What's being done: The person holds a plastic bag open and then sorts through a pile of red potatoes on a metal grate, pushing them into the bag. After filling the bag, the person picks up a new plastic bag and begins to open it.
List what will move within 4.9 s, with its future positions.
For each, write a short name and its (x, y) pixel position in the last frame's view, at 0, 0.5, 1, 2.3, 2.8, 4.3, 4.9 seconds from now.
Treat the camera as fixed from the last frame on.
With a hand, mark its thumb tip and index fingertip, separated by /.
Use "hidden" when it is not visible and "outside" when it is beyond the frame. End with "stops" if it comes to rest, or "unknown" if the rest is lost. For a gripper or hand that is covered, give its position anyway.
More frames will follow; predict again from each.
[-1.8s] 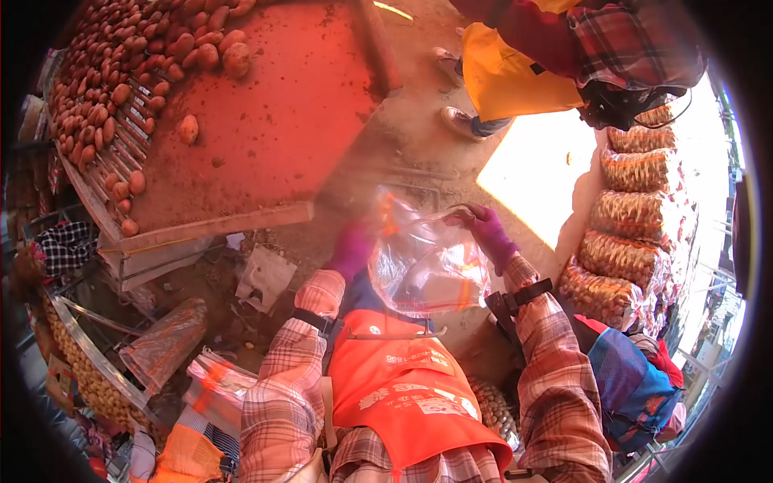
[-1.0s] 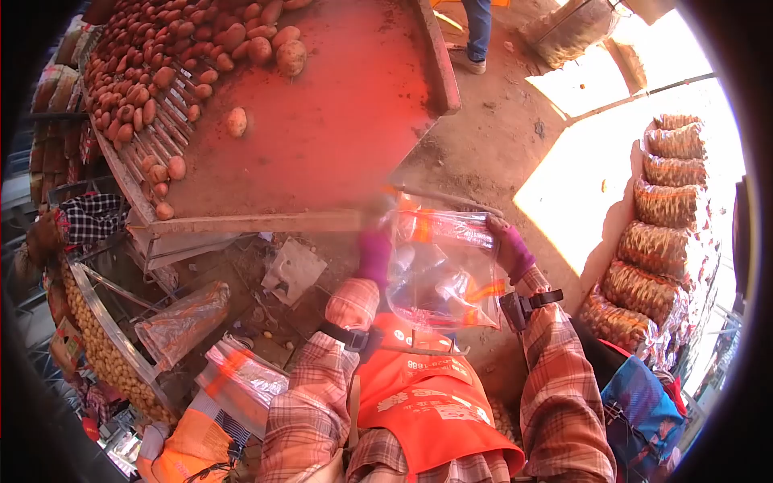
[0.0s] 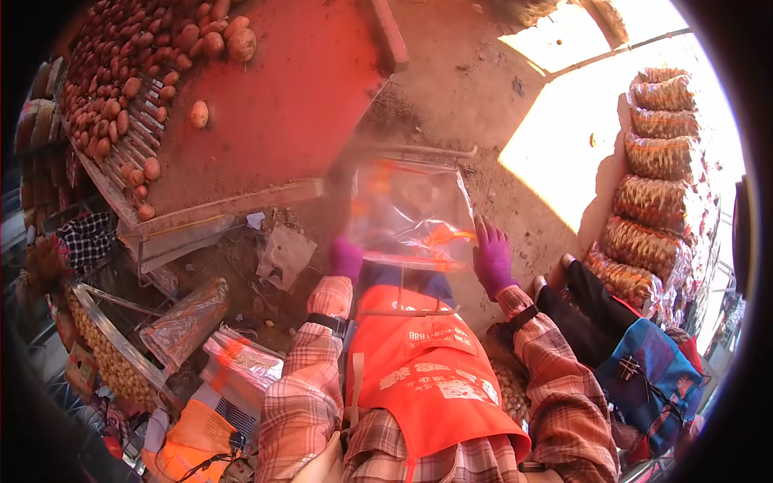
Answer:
clear plastic bag with orange stripes: (411, 217) (416, 222) (413, 237) (402, 239) (392, 177) (346, 193) (346, 193)
metal bag-holder stand: (411, 232) (411, 232) (411, 232) (401, 235) (399, 173) hidden hidden
pile of red potatoes: (151, 54) (151, 54) (151, 54) (151, 54) (151, 54) (151, 54) (129, 41)
left hand: (351, 237)/(348, 230) (367, 267)/(370, 275) (371, 281)/(370, 293) (363, 289)/(366, 295) (321, 209)/(328, 214) (123, 123)/(126, 118) (134, 128)/(123, 118)
right hand: (479, 246)/(478, 218) (456, 287)/(455, 274) (463, 296)/(464, 282) (413, 165)/(419, 138) (446, 108)/(451, 115) (230, 16)/outside outside

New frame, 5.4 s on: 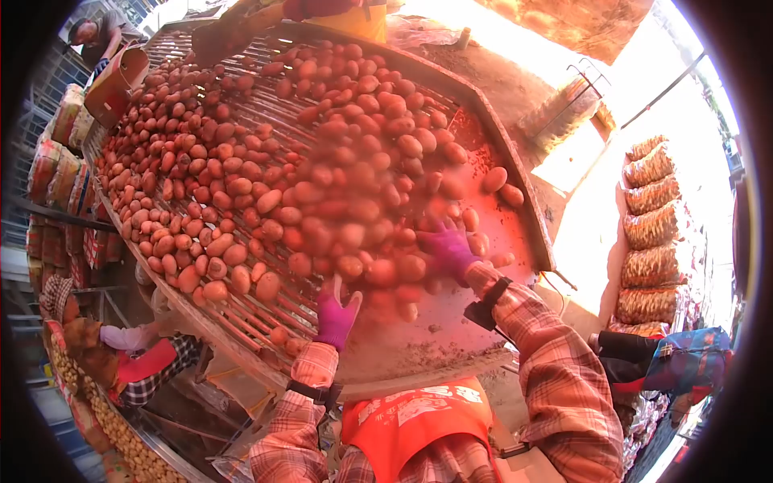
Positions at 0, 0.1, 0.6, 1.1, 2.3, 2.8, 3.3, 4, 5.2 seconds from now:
pile of red potatoes: (350, 187) (348, 191) (323, 203) (341, 210) (388, 236) (407, 214) (379, 217) (399, 217) (378, 218)
left hand: (361, 296)/(339, 268) (371, 304)/(352, 275) (331, 333)/(317, 314) (369, 292)/(335, 262) (243, 383)/(226, 385) (407, 322)/(382, 293) (435, 354)/(425, 330) (360, 363)/(340, 348) (357, 362)/(340, 349)
right hand: (417, 255)/(417, 237) (430, 275)/(426, 259) (356, 142)/(358, 118) (390, 213)/(386, 183) (504, 277)/(504, 254) (482, 327)/(483, 314) (468, 177)/(469, 154) (480, 286)/(485, 274) (396, 355)/(384, 342)

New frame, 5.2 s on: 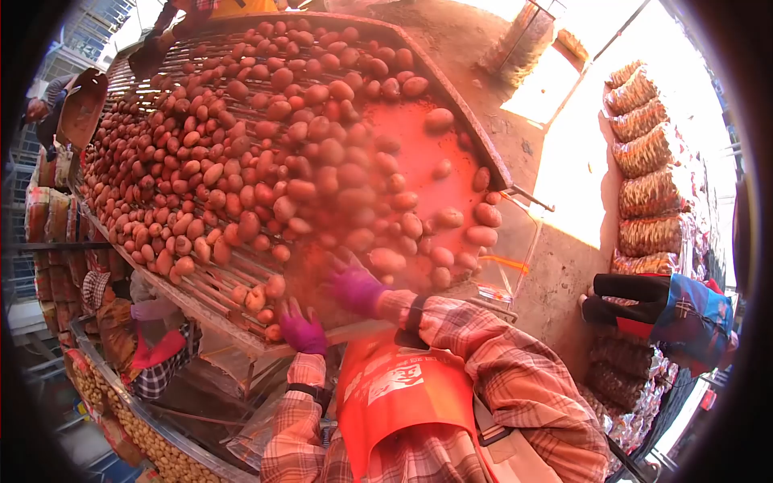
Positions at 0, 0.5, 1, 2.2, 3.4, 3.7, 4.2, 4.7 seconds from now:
pile of red potatoes: (320, 169) (293, 171) (254, 172) (299, 180) (287, 164) (287, 166) (271, 171) (204, 185)
right hand: (339, 296)/(325, 283) (425, 206)/(432, 199) (300, 184)/(300, 165) (384, 174)/(379, 144) (412, 128)/(414, 106) (422, 195)/(421, 171) (395, 286)/(381, 264) (255, 203)/(237, 189)

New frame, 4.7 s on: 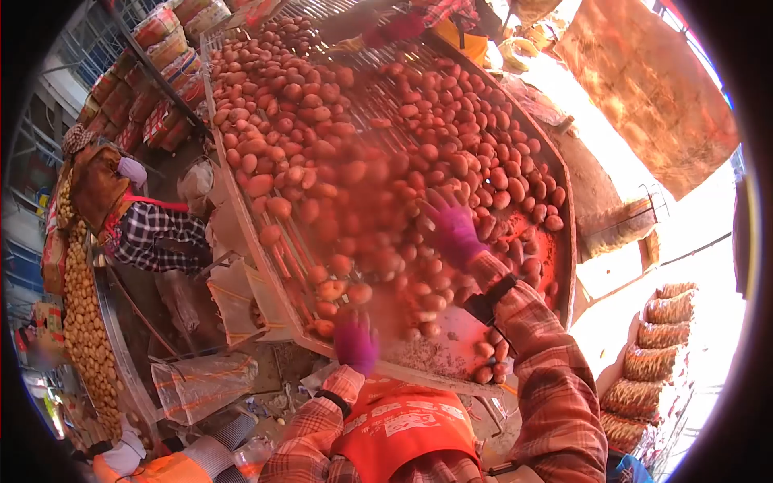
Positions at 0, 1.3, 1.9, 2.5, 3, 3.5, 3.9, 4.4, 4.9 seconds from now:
pile of red potatoes: (393, 175) (455, 203) (456, 208) (467, 208) (407, 187) (353, 191) (354, 200) (429, 213) (449, 209)
right hand: (423, 228)/(419, 205) (518, 326)/(522, 322) (517, 315)/(524, 298) (479, 359)/(484, 344) (485, 239)/(503, 220) (347, 195)/(347, 171) (363, 217)/(365, 205) (439, 290)/(441, 274) (527, 301)/(532, 288)

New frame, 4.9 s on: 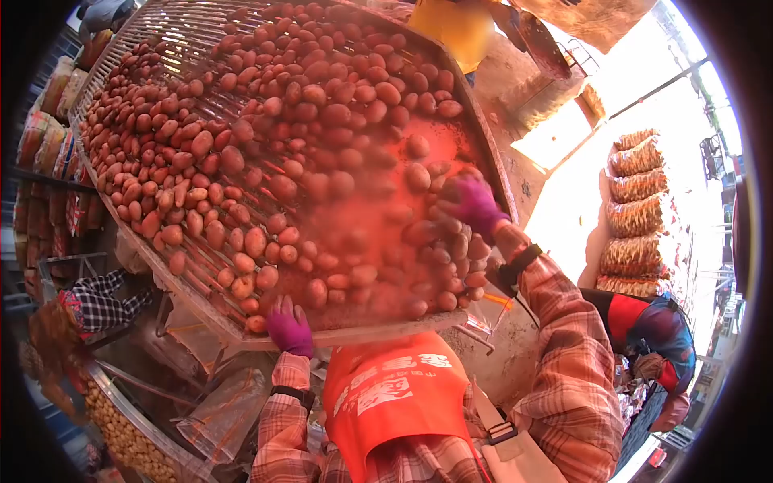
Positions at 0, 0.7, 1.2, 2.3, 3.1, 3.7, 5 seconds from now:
pile of red potatoes: (308, 151) (303, 143) (254, 169) (234, 144) (301, 129) (314, 123) (297, 117)
left hand: (298, 308)/(286, 297) (299, 299)/(281, 284) (397, 290)/(388, 262) (291, 291)/(265, 261) (320, 278)/(295, 251) (363, 312)/(354, 283) (275, 313)/(256, 298)
right hand: (443, 208)/(444, 191) (474, 284)/(473, 260) (433, 237)/(430, 212) (283, 259)/(269, 241) (435, 161)/(433, 153) (469, 276)/(475, 260) (486, 225)/(491, 205)

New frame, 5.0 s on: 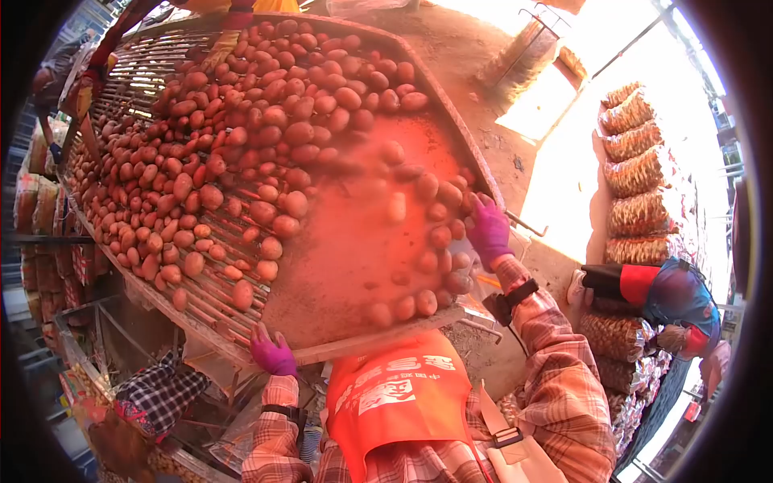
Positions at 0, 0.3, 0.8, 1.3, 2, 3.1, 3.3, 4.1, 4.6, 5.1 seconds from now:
pile of red potatoes: (260, 145) (251, 157) (244, 159) (249, 153) (194, 162) (180, 178) (194, 171) (238, 131) (200, 150) (213, 156)
left hand: (278, 334)/(258, 323) (278, 334)/(256, 323) (279, 334)/(257, 324) (296, 328)/(276, 315) (247, 272)/(237, 262) (183, 331)/(179, 323) (192, 348)/(175, 343) (203, 179)/(196, 171) (212, 237)/(201, 219) (202, 358)/(186, 351)
right hand: (469, 217)/(471, 195) (456, 215)/(454, 206) (367, 176)/(371, 155) (457, 277)/(454, 267) (341, 191)/(328, 160) (224, 125)/(224, 113) (255, 142)/(257, 122) (378, 255)/(370, 225) (282, 206)/(274, 195) (398, 250)/(392, 239)

